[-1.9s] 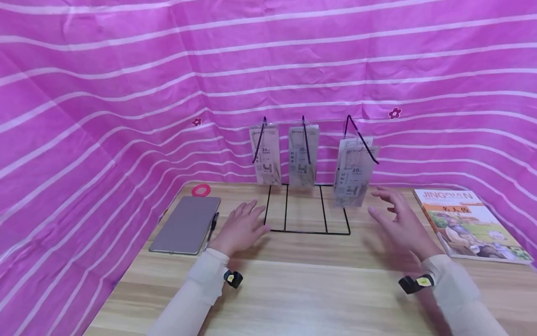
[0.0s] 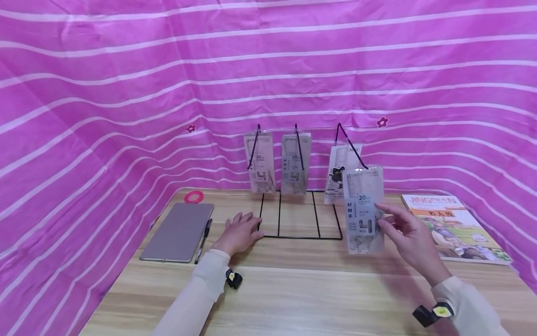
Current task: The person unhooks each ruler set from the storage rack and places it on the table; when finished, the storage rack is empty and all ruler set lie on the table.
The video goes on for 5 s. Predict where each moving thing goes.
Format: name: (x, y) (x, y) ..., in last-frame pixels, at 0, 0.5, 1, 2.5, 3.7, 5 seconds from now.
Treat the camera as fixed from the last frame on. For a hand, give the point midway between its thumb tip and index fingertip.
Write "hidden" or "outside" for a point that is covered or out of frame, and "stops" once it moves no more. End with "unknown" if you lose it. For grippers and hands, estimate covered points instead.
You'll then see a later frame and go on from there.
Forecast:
lilac ruler set in clear packet: (364, 210) (381, 225) (407, 231) (394, 213) (396, 218) (396, 218)
white ruler set with black cat: (339, 173) (339, 173) (339, 173) (339, 173) (346, 182) (377, 229)
right hand: (378, 213) (398, 228) (409, 220) (379, 221) (352, 184) (391, 231)

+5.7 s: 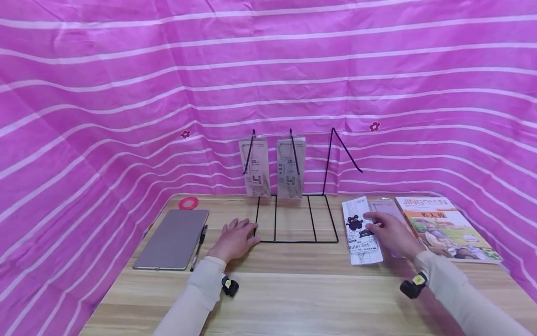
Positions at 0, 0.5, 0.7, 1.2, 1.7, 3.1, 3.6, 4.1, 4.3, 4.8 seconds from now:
white ruler set with black cat: (361, 231) (359, 224) (359, 224) (351, 217) stops
grey ruler set in clear packet: (291, 168) (291, 168) (291, 168) (291, 168) (291, 168) (289, 173) (297, 191) (301, 214) (304, 220) (344, 254)
right hand: (363, 221) (365, 220) (367, 218) (326, 229) (323, 231) (294, 179) (304, 194) (312, 217) (315, 223) (348, 247)

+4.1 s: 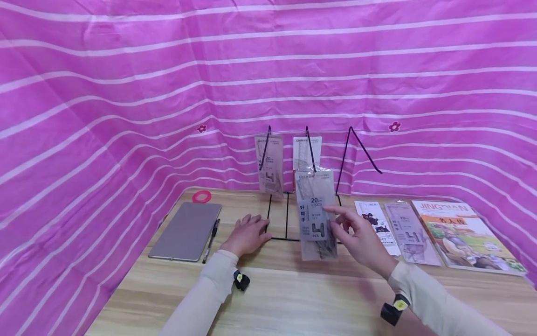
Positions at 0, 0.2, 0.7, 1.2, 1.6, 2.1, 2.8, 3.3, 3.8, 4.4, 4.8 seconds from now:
grey ruler set in clear packet: (316, 214) (320, 220) (361, 255) (415, 309) (414, 309) (409, 307) (402, 306) stops
red and white ruler set: (306, 155) (306, 155) (306, 155) (306, 155) (306, 155) (306, 155) (306, 155) (306, 155) (304, 162) (307, 167) (311, 179)
right hand: (326, 217) (330, 223) (363, 249) (420, 293) (415, 306) (410, 294) (347, 218) (315, 185) (314, 174) (310, 169) (318, 177)

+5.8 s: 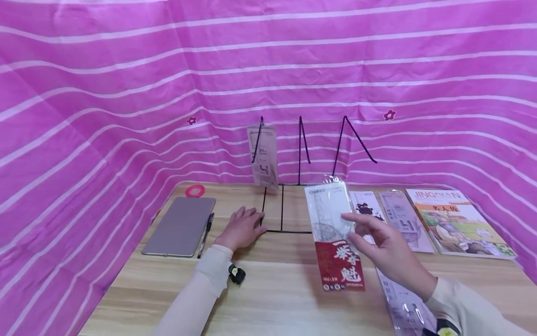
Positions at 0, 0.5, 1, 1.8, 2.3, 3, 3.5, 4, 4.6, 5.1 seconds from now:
red and white ruler set: (335, 235) (361, 284) (356, 290) stops
pink ruler set in clear packet: (263, 157) (263, 157) (263, 157) (263, 157) (263, 157) (263, 157) (265, 159) (264, 166) (262, 187) (258, 210)
left hand: (262, 222) (263, 221) (262, 220) (263, 221) (263, 222) (251, 176) (256, 171) (258, 173) (253, 195) (247, 219)
right hand: (345, 227) (362, 265) (355, 275) (340, 227) (333, 225) stops

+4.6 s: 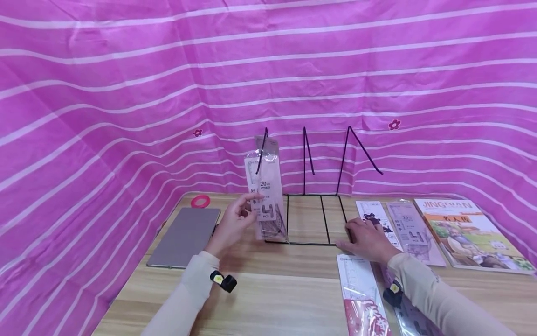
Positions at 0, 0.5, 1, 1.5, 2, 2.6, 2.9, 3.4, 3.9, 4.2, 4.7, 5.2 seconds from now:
pink ruler set in clear packet: (266, 197) (261, 220) (282, 265) (311, 295) (315, 301) stops
pale blue ruler set in clear packet: (268, 147) (268, 147) (268, 147) (268, 147) (268, 147) (268, 147) (268, 147) (274, 167) (273, 178) (268, 199) hidden (283, 291)
left hand: (256, 205) (251, 229) (272, 268) (305, 296) (307, 302) (269, 231) (258, 201) (263, 175) (260, 178) (257, 194) (254, 229) (261, 273)

